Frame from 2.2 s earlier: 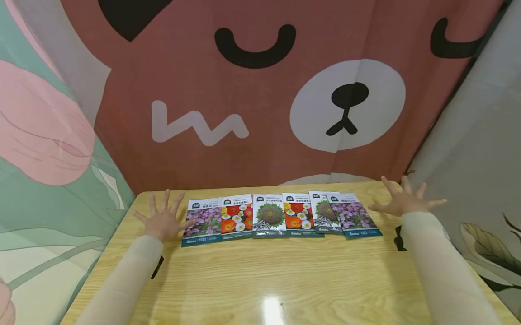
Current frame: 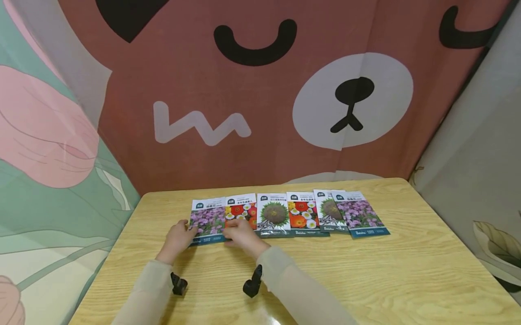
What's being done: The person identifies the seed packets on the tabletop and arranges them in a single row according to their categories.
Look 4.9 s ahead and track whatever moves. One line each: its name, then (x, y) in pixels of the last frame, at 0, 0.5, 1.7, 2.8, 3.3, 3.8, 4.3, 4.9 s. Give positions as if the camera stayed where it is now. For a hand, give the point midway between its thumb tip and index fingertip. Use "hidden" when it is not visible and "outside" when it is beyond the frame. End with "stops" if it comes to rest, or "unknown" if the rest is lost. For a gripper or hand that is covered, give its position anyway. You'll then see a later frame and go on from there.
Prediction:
purple flower seed packet: (208, 221) (207, 224) (206, 251) (204, 269) stops
left hand: (192, 225) (189, 231) (187, 249) (186, 268) (186, 271) (185, 272) (185, 270) (187, 266)
right hand: (226, 228) (225, 233) (226, 258) (226, 270) (227, 269) (226, 269) (226, 269) (232, 264)

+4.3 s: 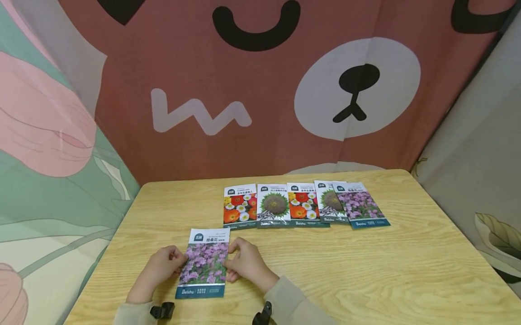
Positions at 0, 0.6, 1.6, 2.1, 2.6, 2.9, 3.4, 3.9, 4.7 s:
purple flower seed packet: (360, 205) (360, 205) (360, 205) (360, 205) (360, 205) (360, 205) (358, 206) (356, 205) (350, 211)
left hand: (185, 260) (187, 256) (265, 217) (312, 216) (338, 221) (343, 220) (353, 220) (354, 222) (338, 224)
right hand: (226, 259) (232, 255) (318, 202) (365, 201) (386, 209) (386, 209) (386, 212) (384, 212) (376, 215)

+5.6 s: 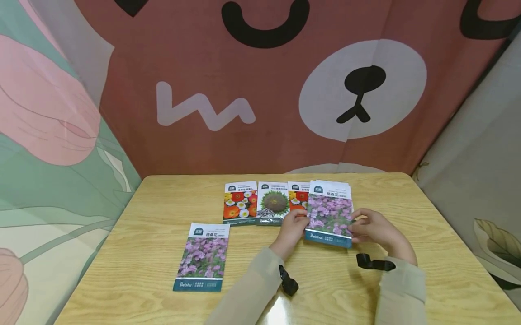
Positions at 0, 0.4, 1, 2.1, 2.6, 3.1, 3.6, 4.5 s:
purple flower seed packet: (330, 214) (320, 215) (302, 221) (267, 231) (257, 242) (251, 251) (246, 255) (243, 257)
left hand: (313, 217) (303, 218) (284, 224) (249, 222) (238, 232) (233, 241) (228, 246) (225, 248)
right hand: (352, 224) (341, 226) (326, 222) (290, 232) (281, 239) (273, 248) (269, 253) (267, 253)

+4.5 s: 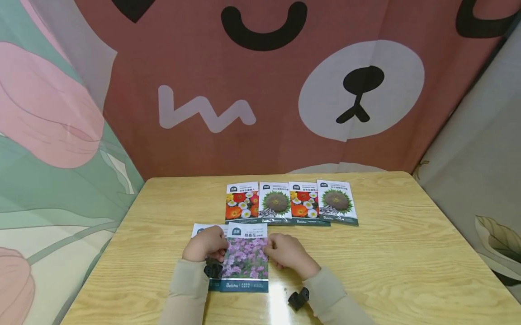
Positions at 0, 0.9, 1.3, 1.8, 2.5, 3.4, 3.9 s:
left hand: (227, 248) (228, 246) (225, 229) (233, 210) (234, 208) (227, 205) (225, 200)
right hand: (269, 253) (270, 252) (269, 249) (269, 234) (257, 204) (250, 198) (245, 200)

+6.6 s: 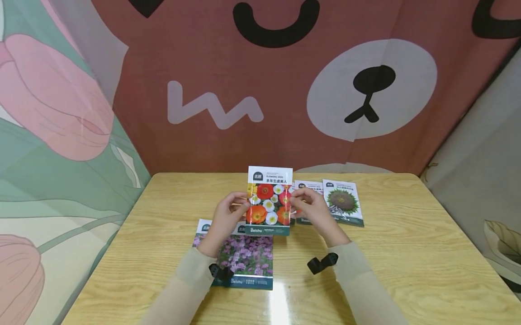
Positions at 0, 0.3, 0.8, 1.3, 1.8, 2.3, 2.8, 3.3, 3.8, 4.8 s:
red poppy seed packet: (269, 201) (278, 214) (286, 228) (291, 243) (291, 254) stops
left hand: (251, 200) (260, 211) (269, 225) (274, 244) (274, 252) (273, 256) (274, 257) (274, 258) (273, 259) (274, 253)
right hand: (292, 198) (302, 200) (314, 198) (313, 211) (311, 224) (310, 227) (310, 228) (309, 227) (309, 227) (314, 219)

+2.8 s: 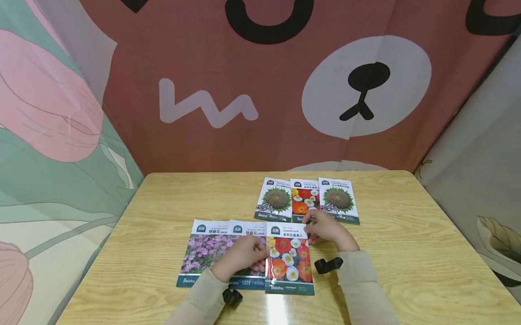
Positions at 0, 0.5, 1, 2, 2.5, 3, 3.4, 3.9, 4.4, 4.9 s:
left hand: (270, 257) (270, 258) (269, 259) (270, 253) (279, 224) (292, 207) (297, 206) (296, 203) (299, 202) (295, 199)
right hand: (306, 227) (305, 226) (304, 226) (310, 218) (314, 209) (309, 214) (309, 218) (310, 217) (309, 211) (308, 205)

